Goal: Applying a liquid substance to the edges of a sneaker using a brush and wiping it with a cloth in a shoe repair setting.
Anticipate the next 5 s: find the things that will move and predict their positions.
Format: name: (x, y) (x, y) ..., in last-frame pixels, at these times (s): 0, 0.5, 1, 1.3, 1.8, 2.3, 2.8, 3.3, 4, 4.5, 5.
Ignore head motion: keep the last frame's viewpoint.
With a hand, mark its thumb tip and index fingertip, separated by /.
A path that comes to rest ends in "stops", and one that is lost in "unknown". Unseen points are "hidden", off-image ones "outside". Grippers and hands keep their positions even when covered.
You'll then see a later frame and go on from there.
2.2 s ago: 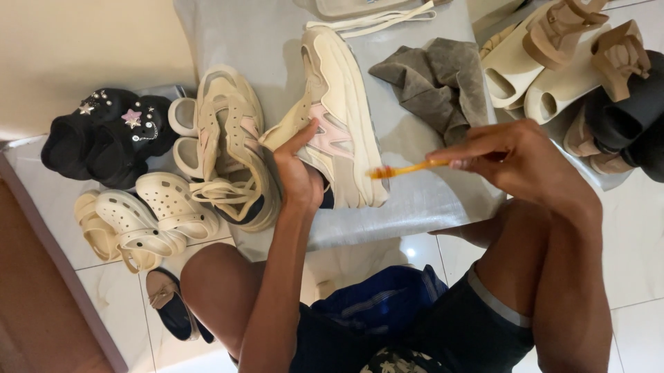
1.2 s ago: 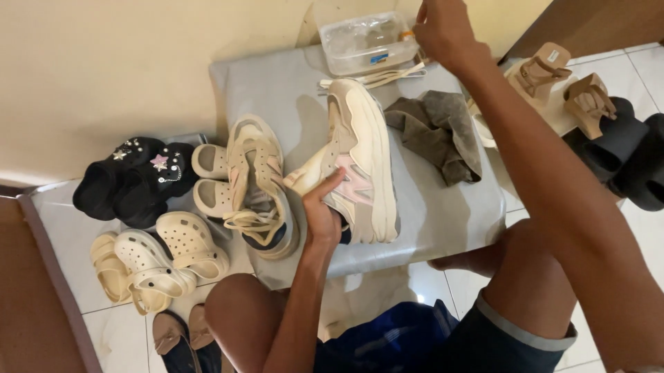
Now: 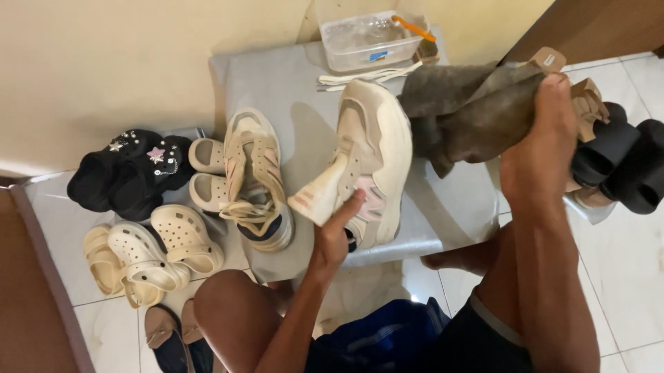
cream and pink sneaker: (368, 164) (383, 189) (385, 193) (385, 192) (381, 186) (392, 180) (368, 194) (364, 195) (372, 183) (370, 175) (360, 169)
gray-brown cloth: (472, 112) (389, 114) (400, 126) (413, 128) (421, 131) (505, 101) (403, 159) (392, 154) (409, 136) (412, 145) (403, 154)
left hand: (362, 194)/(356, 166) (387, 226)/(387, 195) (372, 239)/(379, 227) (375, 237)/(381, 222) (381, 224)/(374, 201) (385, 226)/(377, 193) (386, 223)/(373, 176) (378, 221)/(362, 180) (378, 221)/(363, 181) (377, 224)/(371, 192) (371, 214)/(368, 193)
right hand: (554, 91)/(527, 106) (401, 121)/(392, 98) (461, 130)/(433, 140) (491, 156)/(460, 152) (522, 159)/(486, 172) (606, 64)/(595, 58) (397, 151)/(390, 140) (399, 116)/(395, 111) (402, 161)/(398, 98) (425, 100)/(417, 124) (390, 164)/(379, 148)

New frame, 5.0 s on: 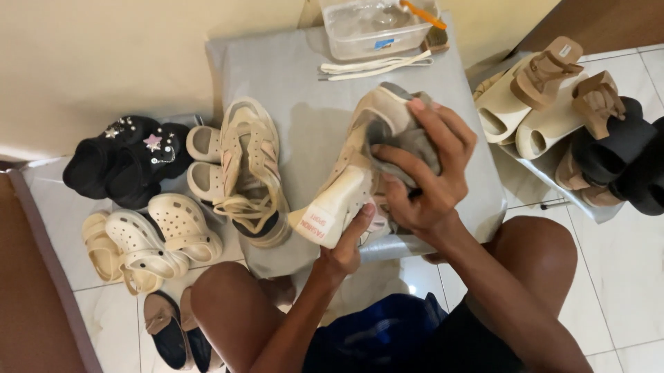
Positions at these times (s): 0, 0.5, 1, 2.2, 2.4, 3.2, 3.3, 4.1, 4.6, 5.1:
cream and pink sneaker: (361, 166) (377, 159) (379, 164) (330, 144) (318, 145) (318, 145) (315, 147) (333, 145) (328, 146) (334, 146)
gray-brown cloth: (407, 153) (469, 126) (419, 147) (413, 166) (399, 169) (400, 168) (398, 169) (408, 178) (401, 187) (410, 188)
left hand: (370, 214)/(368, 191) (368, 208)/(361, 179) (378, 211)/(374, 194) (335, 184)/(329, 163) (313, 177)/(307, 159) (314, 166)/(304, 147) (307, 167)/(300, 149) (327, 169)/(314, 145) (317, 170)/(309, 155) (324, 157)/(309, 137)
right hand: (392, 166)/(381, 148) (532, 118)/(509, 74) (434, 173)/(436, 113) (374, 170)/(362, 131) (367, 216)/(351, 182) (375, 198)/(359, 160) (376, 209)/(360, 171) (372, 208)/(373, 170) (374, 253)/(355, 226) (414, 244)/(386, 226)

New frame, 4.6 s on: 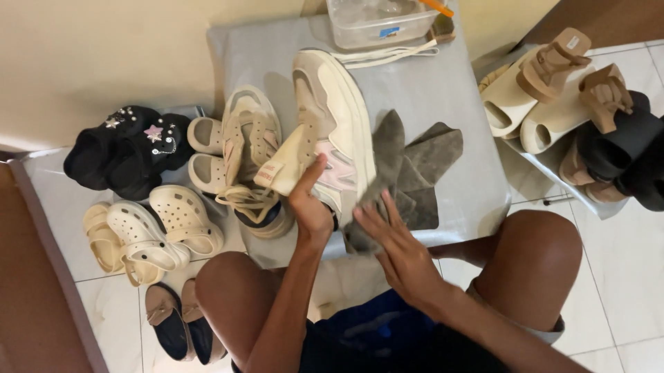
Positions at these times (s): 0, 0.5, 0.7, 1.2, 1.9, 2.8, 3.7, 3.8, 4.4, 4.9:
cream and pink sneaker: (332, 135) (338, 135) (341, 135) (336, 130) (343, 132) (344, 125) (341, 127) (344, 126) (353, 136) (350, 136)
gray-brown cloth: (407, 176) (415, 178) (434, 172) (407, 178) (413, 181) (409, 167) (411, 161) (410, 174) (447, 142) (410, 190)
left hand: (321, 159)/(313, 144) (328, 146)/(313, 126) (335, 139)/(309, 122) (330, 135)/(317, 115) (333, 128)/(324, 108) (351, 128)/(321, 109) (343, 143)/(318, 122) (345, 148)/(321, 127) (333, 162)/(325, 145) (327, 162)/(328, 154)
right hand: (378, 243)/(359, 215) (419, 235)/(390, 217) (489, 167)/(452, 161) (382, 236)/(377, 202) (385, 243)/(377, 220) (407, 162)/(387, 141) (379, 197)/(370, 172) (382, 221)/(370, 197) (478, 146)/(450, 144) (388, 267)/(374, 244)

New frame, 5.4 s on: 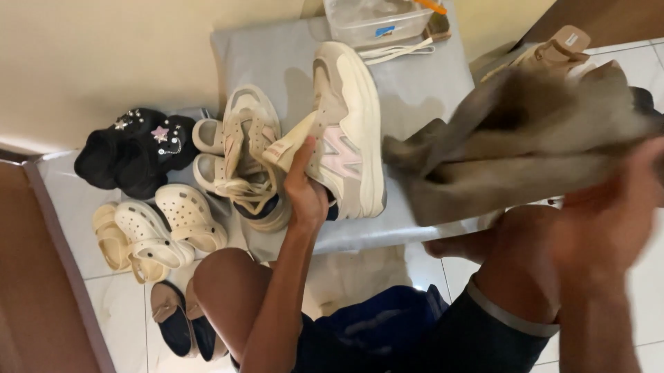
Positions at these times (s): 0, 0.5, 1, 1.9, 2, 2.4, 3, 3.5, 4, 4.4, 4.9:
cream and pink sneaker: (344, 133) (351, 140) (366, 156) (373, 142) (374, 142) (372, 141) (377, 147) (369, 146) (354, 144) (355, 128) (357, 129)
orange toothbrush: (432, 5) (432, 5) outside outside (431, 6) (425, 11) (424, 15) (433, 7) (371, 104) (386, 124) (374, 141)
gray-brown cloth: (508, 150) (439, 149) stops
left hand: (310, 140)/(313, 118) (319, 151)/(328, 129) (304, 161)/(339, 137) (357, 164)/(358, 139) (360, 167)/(357, 142) (353, 163)/(357, 140) (330, 198)/(323, 189) (322, 167)/(343, 144) (310, 160)/(337, 140) (312, 163)/(331, 139) (301, 171)/(329, 145)
right hand: (655, 138)/(600, 109) (438, 66)/(429, 93) outside (462, 24)/(460, 32) (451, 26)/(454, 36) (449, 29)/(449, 43) (460, 34)/(446, 51) (469, 24)/(462, 19) (432, 126)/(432, 130) (441, 149)/(440, 149) (427, 167)/(425, 169)

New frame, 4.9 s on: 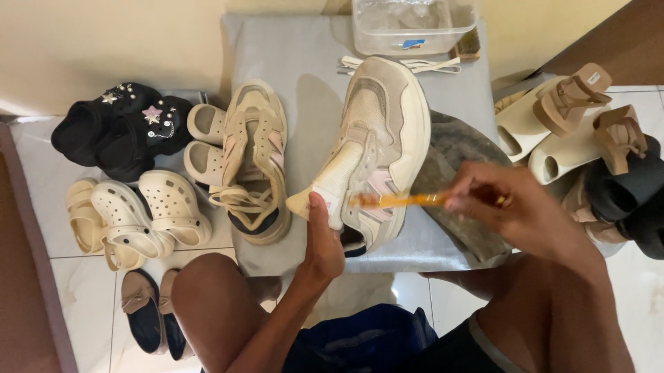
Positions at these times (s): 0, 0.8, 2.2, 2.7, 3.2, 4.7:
orange toothbrush: (420, 199) (413, 210) (421, 172) (425, 164) (413, 196) (401, 208)
right hand: (450, 208)/(448, 210) (442, 218)/(440, 220) (458, 183)/(457, 192) (459, 176)/(461, 179) (447, 197)/(438, 200) (428, 208)/(425, 212)

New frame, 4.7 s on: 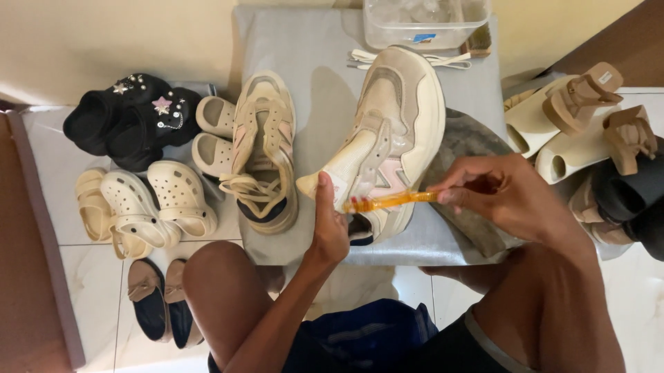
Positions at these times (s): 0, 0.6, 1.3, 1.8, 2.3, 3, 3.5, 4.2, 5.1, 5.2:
orange toothbrush: (410, 198) (414, 194) (417, 177) (423, 174) (420, 167) (426, 170) (422, 180) (424, 177) (418, 190) (419, 180)
left hand: (322, 178)/(354, 155) (321, 178)/(349, 152) (321, 177)/(352, 153) (319, 175)/(351, 149) (320, 175)/(353, 150) (318, 175)/(353, 148) (321, 174)/(353, 146) (328, 174)/(355, 153) (341, 199)/(335, 177) (334, 179)/(353, 163)
right hand: (436, 199)/(433, 203) (449, 192)/(439, 190) (450, 177)/(443, 179) (456, 173)/(448, 173) (457, 170)/(450, 172) (466, 173)/(456, 174) (460, 184)/(451, 182) (460, 179)/(450, 183) (455, 191)/(440, 185) (452, 182)/(445, 182)

